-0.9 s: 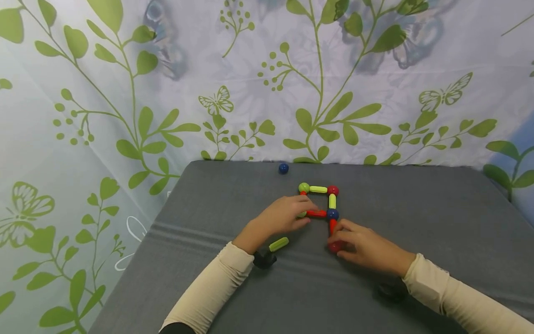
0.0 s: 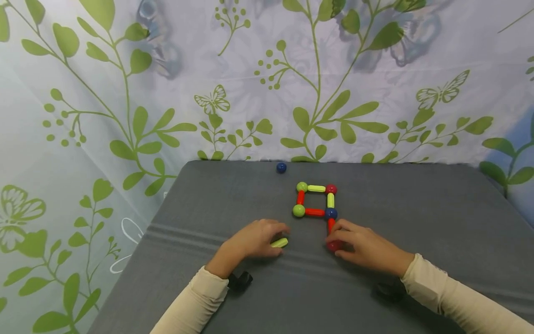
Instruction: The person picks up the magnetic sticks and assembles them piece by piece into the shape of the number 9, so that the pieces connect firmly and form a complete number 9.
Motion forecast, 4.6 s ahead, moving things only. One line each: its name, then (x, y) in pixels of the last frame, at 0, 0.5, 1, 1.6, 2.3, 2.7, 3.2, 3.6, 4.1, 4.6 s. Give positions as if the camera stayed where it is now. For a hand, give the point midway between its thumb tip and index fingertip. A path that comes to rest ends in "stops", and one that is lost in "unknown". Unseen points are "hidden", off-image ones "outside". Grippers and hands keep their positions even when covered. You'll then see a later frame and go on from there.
yellow-green magnetic stick: (279, 243) (295, 236) (314, 241) stops
blue magnetic ball: (281, 168) (281, 168) (281, 168) (281, 168) (282, 168) (282, 168) (281, 175) (288, 211) (293, 234) (297, 239)
left hand: (290, 245) (301, 240) (320, 244) (320, 241) (288, 167) (289, 168) (287, 175) (294, 213) (299, 238) (303, 242)

